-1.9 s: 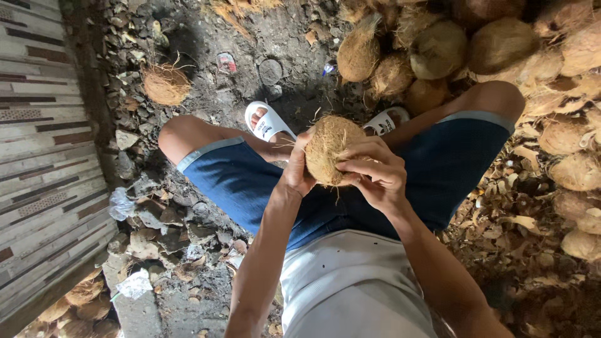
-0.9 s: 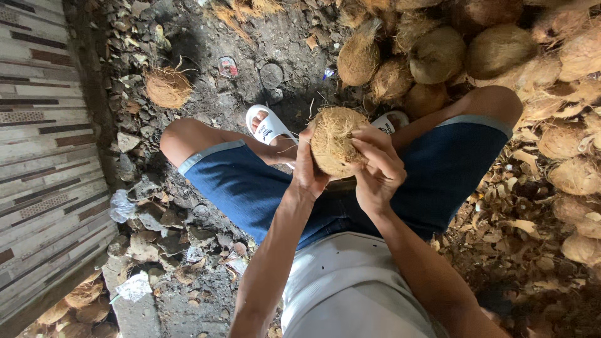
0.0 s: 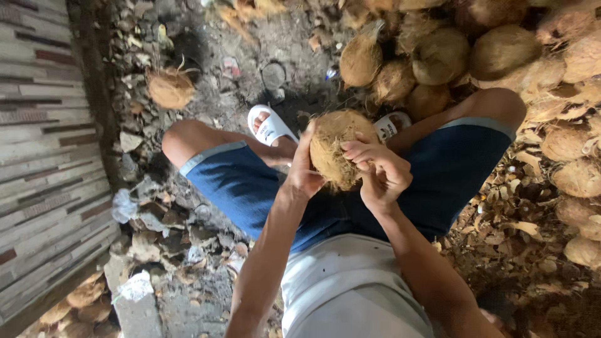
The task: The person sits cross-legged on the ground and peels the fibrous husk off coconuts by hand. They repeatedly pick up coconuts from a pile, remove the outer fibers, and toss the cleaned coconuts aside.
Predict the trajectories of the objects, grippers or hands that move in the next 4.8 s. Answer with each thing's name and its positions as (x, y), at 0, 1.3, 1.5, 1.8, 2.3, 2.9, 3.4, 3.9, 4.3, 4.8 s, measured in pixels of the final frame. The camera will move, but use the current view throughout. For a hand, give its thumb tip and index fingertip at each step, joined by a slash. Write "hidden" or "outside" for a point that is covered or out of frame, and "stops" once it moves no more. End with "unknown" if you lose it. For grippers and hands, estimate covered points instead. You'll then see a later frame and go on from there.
brown fibrous coconut: (343, 148) (331, 137) (333, 139) (338, 141) (332, 141) (332, 143) (331, 144) (331, 142) (330, 143) (332, 150)
tuft of coconut husk fibers: hidden hidden hidden hidden hidden (364, 155) (375, 159) (375, 135) (370, 160) (385, 136)
left hand: (314, 120)/(342, 126) (305, 115)/(327, 121) (307, 116)/(329, 122) (309, 125)/(333, 126) (305, 118)/(330, 123) (305, 121)/(329, 125) (303, 125)/(329, 129) (302, 123)/(328, 127) (301, 126)/(326, 131) (304, 131)/(329, 132)
right hand: (357, 165)/(355, 161) (350, 167)/(345, 144) (359, 148)/(348, 148) (389, 137)/(376, 147) (351, 182)/(344, 150) (378, 144)/(364, 146) (351, 156)/(350, 150) (383, 130)/(373, 134) (341, 172)/(344, 139) (398, 124)/(383, 130)

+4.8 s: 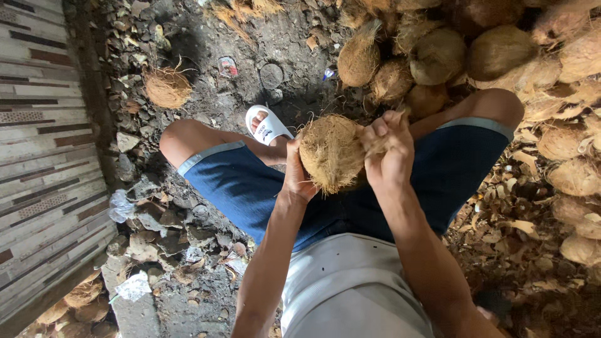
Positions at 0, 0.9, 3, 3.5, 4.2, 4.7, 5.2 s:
brown fibrous coconut: (332, 151) (340, 176) hidden hidden (304, 120) (318, 122) (340, 162)
tuft of coconut husk fibers: (385, 137) (425, 77) outside outside outside stops
left hand: (304, 132)/(329, 133) (319, 153)/(338, 150) unknown
right hand: (398, 126)/(383, 131) (430, 67)/(426, 61) outside (238, 17)/outside (297, 61)/(308, 51) (316, 101)/(311, 131) (360, 123)/(340, 129)

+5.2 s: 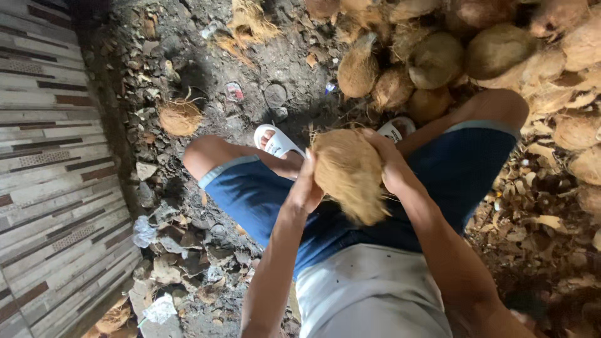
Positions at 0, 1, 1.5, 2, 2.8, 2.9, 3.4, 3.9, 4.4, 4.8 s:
brown fibrous coconut: (347, 169) (351, 171) (343, 180) (344, 178) (337, 176) (338, 173) (339, 174) (339, 168) stops
left hand: (307, 148)/(335, 145) (321, 159)/(339, 159) (322, 164)/(336, 161) (329, 156)/(343, 159) (325, 156)/(331, 151) (325, 155)/(330, 151) (322, 156)/(335, 156) (315, 149)/(337, 149) stops
right hand: (363, 130)/(346, 137) (387, 165)/(380, 183) (356, 205)/(345, 188) (367, 170)/(355, 177) (357, 184)/(344, 188) (358, 178)/(344, 184) (360, 166)/(349, 173) (349, 195)/(349, 181) (369, 174)/(360, 173) (354, 176)/(352, 174)

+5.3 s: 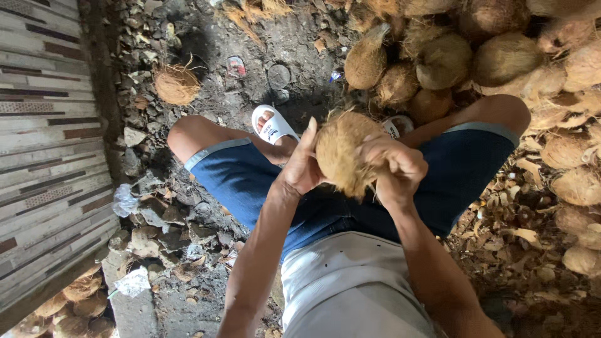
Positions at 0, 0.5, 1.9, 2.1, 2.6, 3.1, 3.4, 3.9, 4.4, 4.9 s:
brown fibrous coconut: (349, 150) (345, 148) (348, 162) (350, 165) (341, 174) (324, 157) (337, 151) (341, 152) stops
tuft of coconut husk fibers: hidden hidden (466, 95) (459, 100) (490, 70) (501, 57) (395, 156) (374, 166) (399, 136) (417, 124)
left hand: (320, 124)/(344, 135) (326, 130)/(334, 132) (325, 146)/(349, 141) (329, 149)/(353, 141) (319, 159)/(342, 148) (299, 138)/(326, 132) (318, 119)/(337, 123) (327, 129)/(337, 134) (334, 133)/(345, 137) (323, 127)/(335, 132)
right hand: (369, 157)/(367, 161) (356, 154)/(351, 157) (482, 95)/(465, 102) (498, 89)/(477, 90) (517, 58)/(529, 58) (492, 60)/(482, 60) (363, 167)/(358, 140) (347, 164)/(350, 162) (404, 121)/(384, 134) (418, 117)/(407, 120)

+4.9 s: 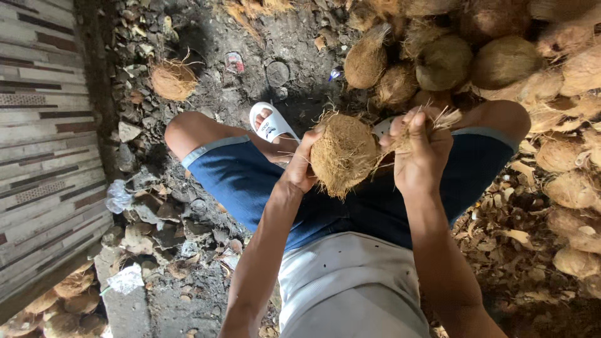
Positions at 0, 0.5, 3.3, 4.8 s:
brown fibrous coconut: (344, 152) (328, 154) (320, 140) (342, 146)
tuft of coconut husk fibers: (421, 128) (436, 120) outside (276, 1)
left hand: (325, 127)/(337, 133) (310, 129)/(322, 138) (317, 138)/(309, 132) (309, 137)/(321, 131)
right hand: (421, 121)/(410, 123) (462, 95)/(443, 100) outside (372, 201)/(366, 149)

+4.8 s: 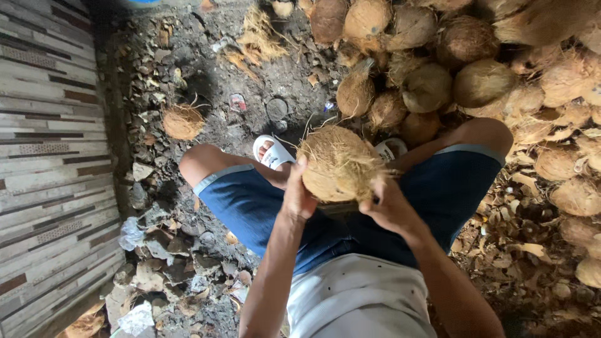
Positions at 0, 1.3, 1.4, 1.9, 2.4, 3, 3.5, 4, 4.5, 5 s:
brown fibrous coconut: (338, 164) (339, 179) (341, 174) (337, 173) (337, 172) (337, 174) (338, 173) (339, 172) (342, 168) (337, 167)
left hand: (305, 158)/(319, 153) (315, 160)/(333, 165) (312, 155)/(334, 155) (317, 158)/(333, 154) (317, 155)/(332, 153) (316, 156)/(334, 157) (315, 155)/(334, 157) (315, 153)/(334, 156) (315, 150)/(334, 152) (313, 150)/(333, 151)
right hand: (369, 213)/(361, 166) (364, 167)/(359, 174) (368, 165)/(363, 174) (353, 178)/(347, 181) (369, 166)/(357, 171) (355, 174)/(345, 176) (364, 168)/(350, 170) (353, 170)/(344, 174) (371, 156)/(359, 161) (347, 173)/(341, 171)

